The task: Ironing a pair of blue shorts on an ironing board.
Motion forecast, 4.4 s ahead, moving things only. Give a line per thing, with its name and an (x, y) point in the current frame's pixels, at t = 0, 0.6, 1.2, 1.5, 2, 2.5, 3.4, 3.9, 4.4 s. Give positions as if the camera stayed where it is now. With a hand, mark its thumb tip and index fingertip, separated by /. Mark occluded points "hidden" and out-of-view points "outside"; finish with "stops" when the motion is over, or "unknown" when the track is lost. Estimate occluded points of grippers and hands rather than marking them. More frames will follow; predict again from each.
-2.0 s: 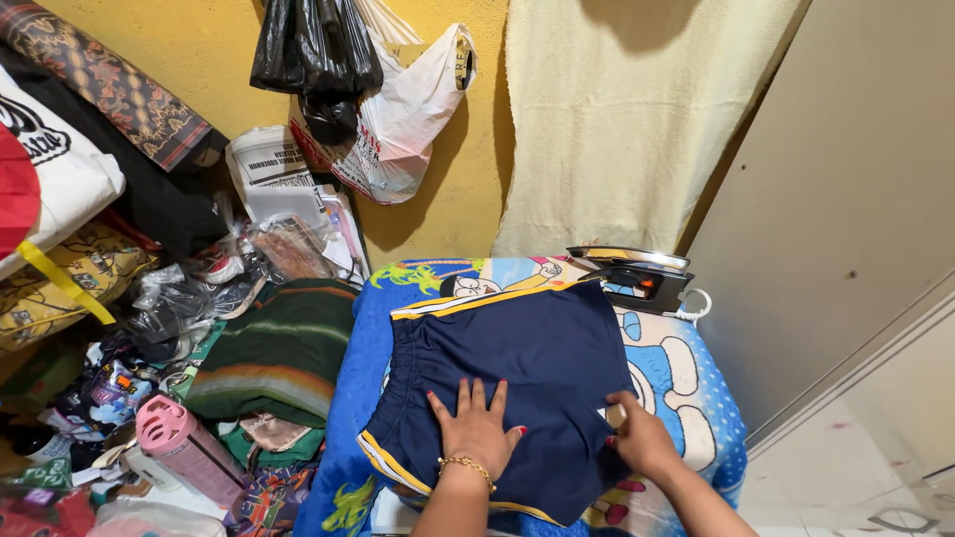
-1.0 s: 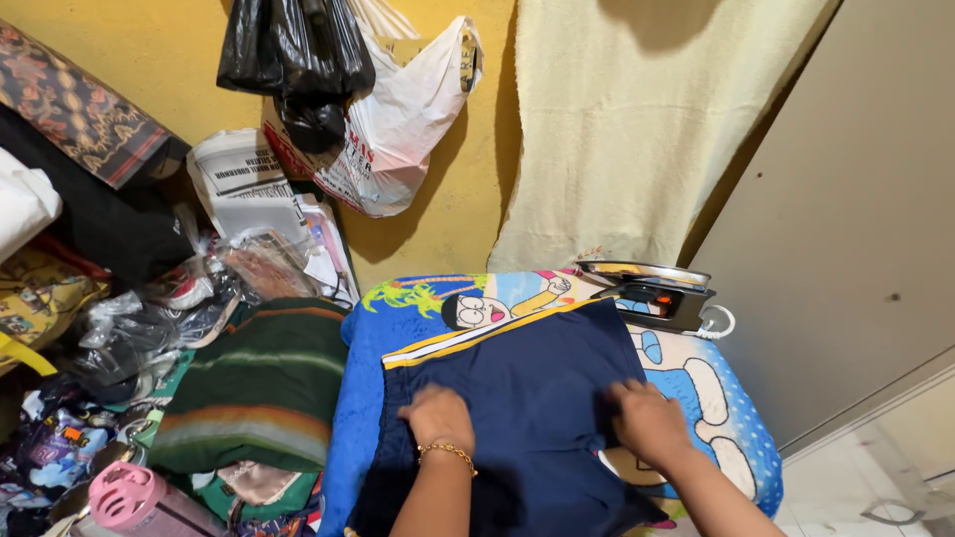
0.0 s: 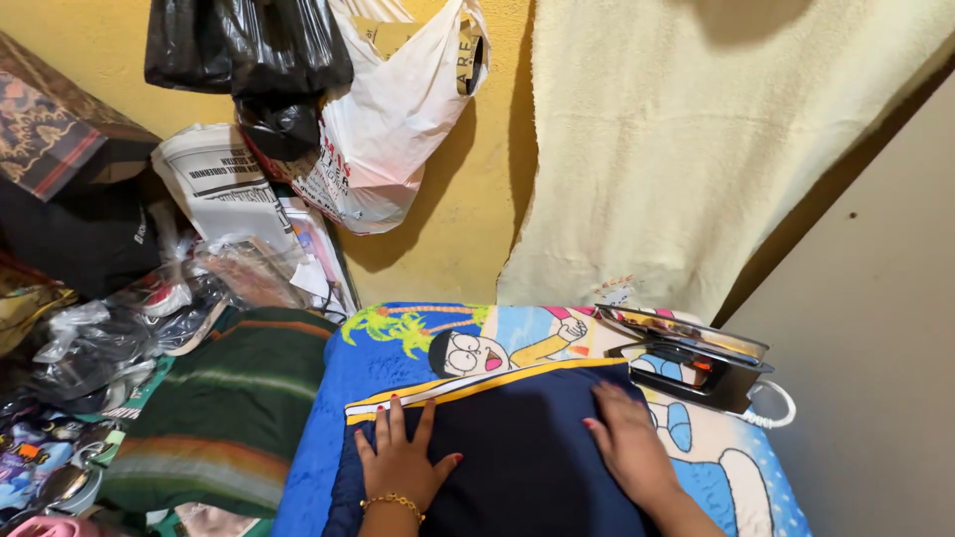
black iron with white cord: (688, 358) (688, 358) (688, 358) (688, 358) (710, 319) (618, 369) (555, 479) (484, 488) (519, 492)
left hand: (458, 455)/(429, 398) (549, 421)/(529, 369) (647, 414)/(651, 367) (643, 398)/(642, 363) (627, 398)/(621, 374) (433, 407)/(432, 397) (344, 478)/(361, 434) (347, 530)/(358, 441) (335, 530)/(355, 442)
right hand: (588, 427)/(597, 390) (662, 396)/(650, 359) (657, 396)/(650, 364) (658, 394)/(653, 366) (675, 336)/(681, 325) (625, 333)/(620, 339) (545, 433)/(556, 444) (462, 448)/(476, 450) (502, 450)/(517, 447)

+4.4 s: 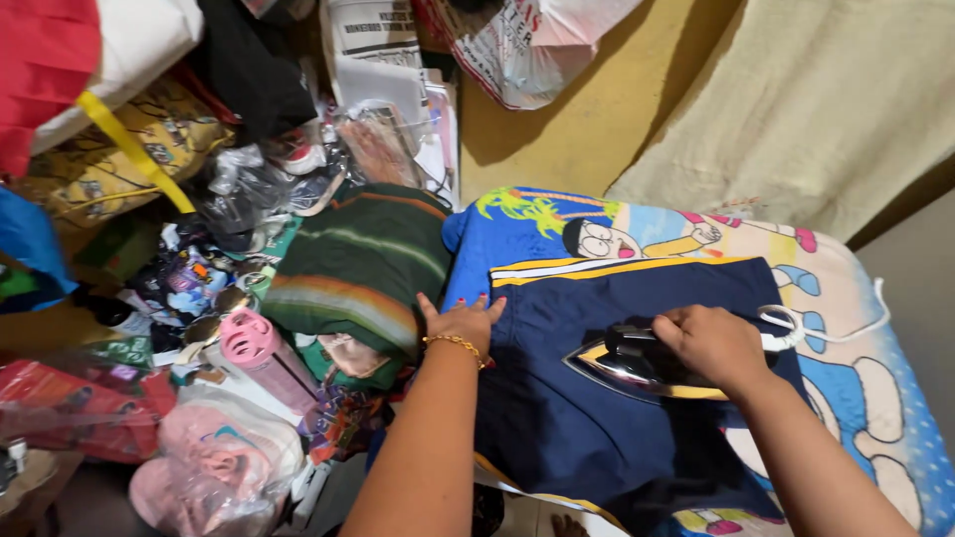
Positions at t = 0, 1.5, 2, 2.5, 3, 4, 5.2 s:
black iron with white cord: (657, 365) (625, 332) (687, 339) (726, 337) (614, 338) (598, 309) (636, 368)
left hand: (486, 365)/(503, 300) (485, 366)/(492, 288) (487, 347)/(499, 296) (497, 353)/(500, 321) (489, 366)/(494, 331) (488, 362)/(494, 332) (486, 386)/(497, 334)
right hand: (656, 322)/(661, 327) (608, 289)/(633, 309) (654, 295)/(685, 311) (709, 288)/(732, 302) (595, 305)/(613, 302) (581, 273)/(605, 274) (610, 347)/(623, 340)

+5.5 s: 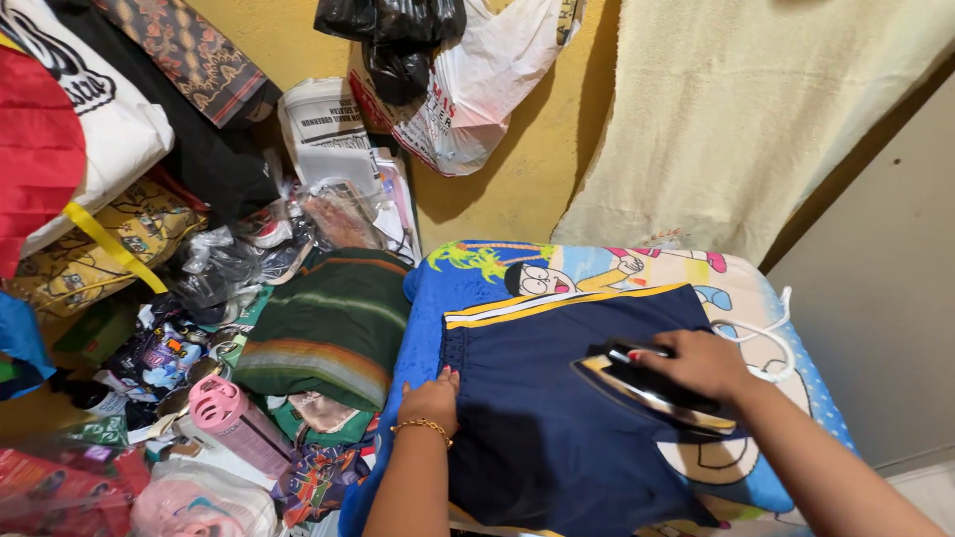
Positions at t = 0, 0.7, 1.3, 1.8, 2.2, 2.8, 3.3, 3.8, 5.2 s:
black iron with white cord: (657, 391) (651, 395) (747, 416) (681, 371) (703, 364) (733, 353) (685, 340) (744, 337) (782, 351)
left hand: (442, 414)/(456, 372) (458, 390)/(465, 374) (453, 386)/(454, 379) (452, 398)/(459, 380) (452, 397)/(456, 388) (467, 420)/(460, 395) (457, 419)/(456, 399) (467, 421)/(463, 403) (642, 319)/(637, 306)
right hand: (637, 361)/(650, 355) (628, 363)/(648, 359) (724, 375)/(745, 372) (670, 329)/(684, 333) (686, 322)/(702, 323) (720, 303)/(735, 320) (666, 302)/(683, 303) (740, 292)/(758, 298) (783, 301)/(794, 319)

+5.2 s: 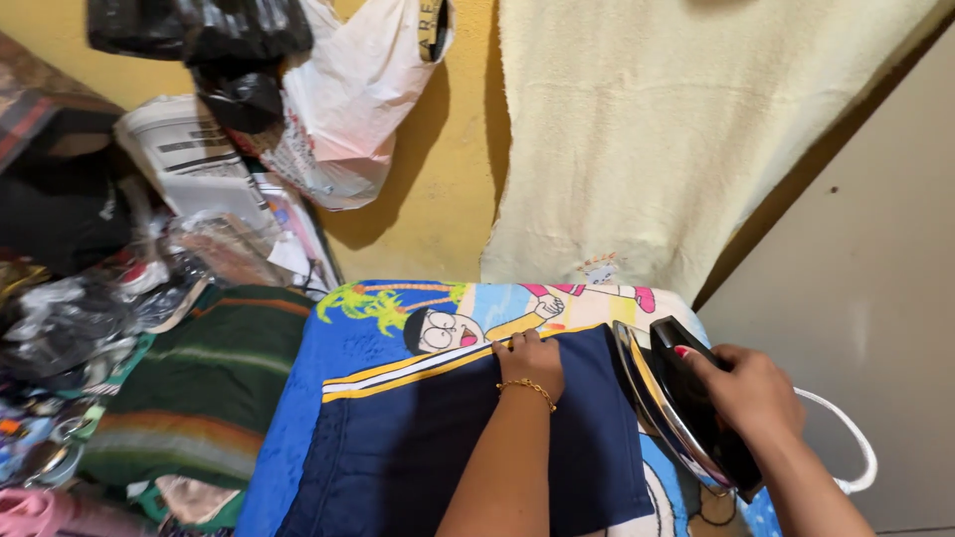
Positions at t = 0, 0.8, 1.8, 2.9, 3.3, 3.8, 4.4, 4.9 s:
black iron with white cord: (689, 407) (728, 403) (641, 373) (433, 392) (524, 384) (407, 398) (537, 383) (632, 386)
left hand: (550, 362)/(546, 345) (605, 335)/(607, 315) (475, 343)/(461, 339) (338, 412)/(332, 375) (345, 401)/(332, 368) (339, 410)/(325, 375) (351, 407)/(327, 376) (353, 409)/(327, 375)
right hand: (688, 350)/(704, 366) (737, 354)/(749, 379) (637, 335)/(657, 344) (414, 367)/(435, 360) (508, 348)/(532, 342) (394, 366)/(426, 365) (523, 351)/(548, 346) (628, 347)/(651, 346)

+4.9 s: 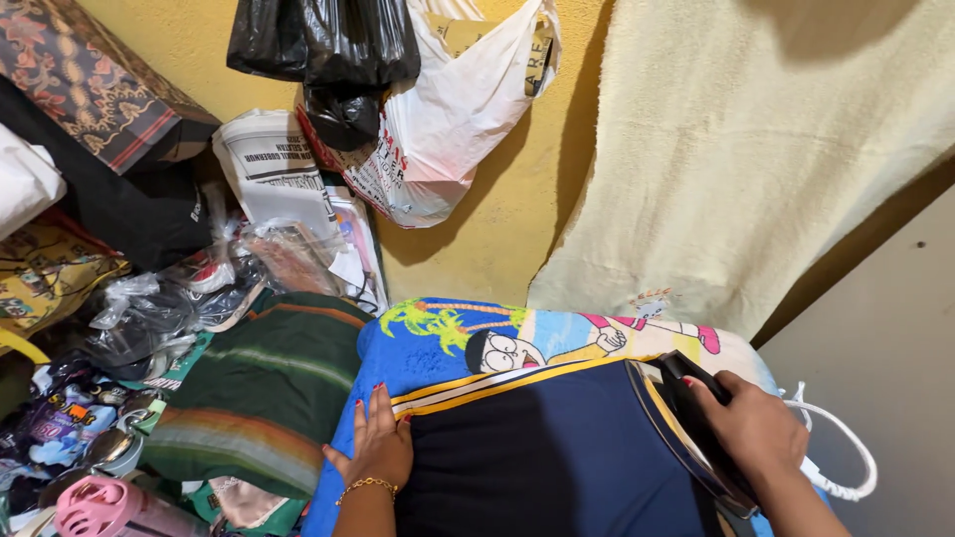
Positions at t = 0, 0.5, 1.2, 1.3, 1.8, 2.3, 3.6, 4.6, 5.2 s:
navy shorts with yellow and white stripes: (545, 470) (545, 470) (545, 470) (545, 470) (545, 470) (545, 470) (537, 464) (536, 425) (536, 425)
black iron with white cord: (694, 425) (617, 440) (704, 433) (675, 425) (723, 422) (775, 339) (764, 381) stops
left hand: (404, 422)/(380, 386) (422, 434)/(381, 383) (555, 457)/(536, 400) (552, 453)/(536, 397) (547, 454)/(534, 400) (545, 460)/(531, 401) (435, 418)/(442, 392) (522, 409)/(511, 351) (493, 424)/(475, 379)
right hand: (692, 385)/(713, 386) (605, 400)/(626, 398) (694, 385)/(717, 393) (661, 384)/(682, 392) (717, 374)/(735, 376) (734, 353)/(741, 334) (639, 427)/(656, 424) (569, 406)/(597, 333) (608, 470)/(622, 447)

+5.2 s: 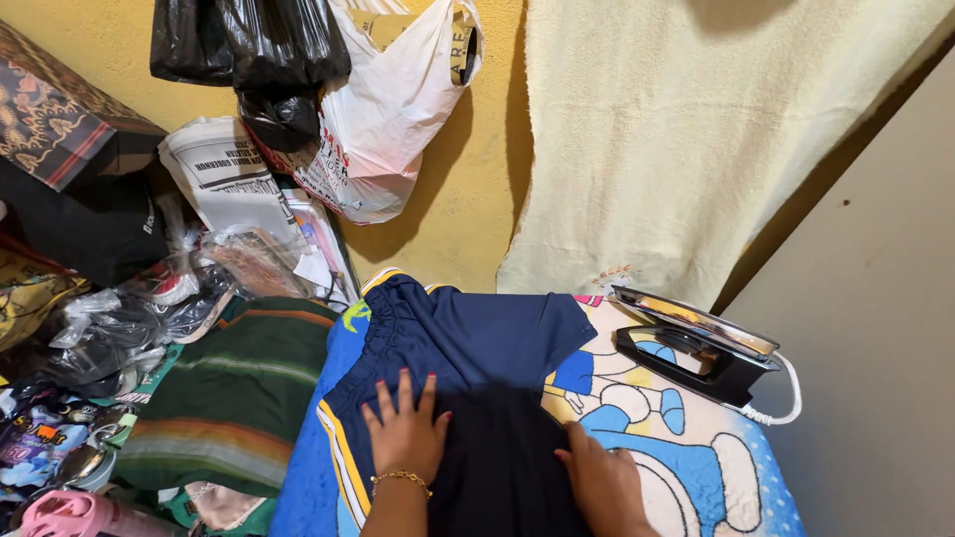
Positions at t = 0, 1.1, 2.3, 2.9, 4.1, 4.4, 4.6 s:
navy shorts with yellow and white stripes: (475, 403) (503, 403) stops
black iron with white cord: (695, 346) (695, 346) (695, 346) (695, 346) (693, 438) outside outside
left hand: (450, 412)/(431, 370) (407, 424)/(370, 422) (550, 514)/(527, 433) (554, 509)/(528, 428) (462, 519)/(439, 454) outside/(382, 495) outside/(359, 488)
right hand: (563, 448)/(577, 425) (577, 530)/(567, 480) (566, 479)/(568, 418) (664, 409)/(660, 376) (704, 383)/(695, 398) (606, 487)/(634, 510) (542, 515)/(570, 527)

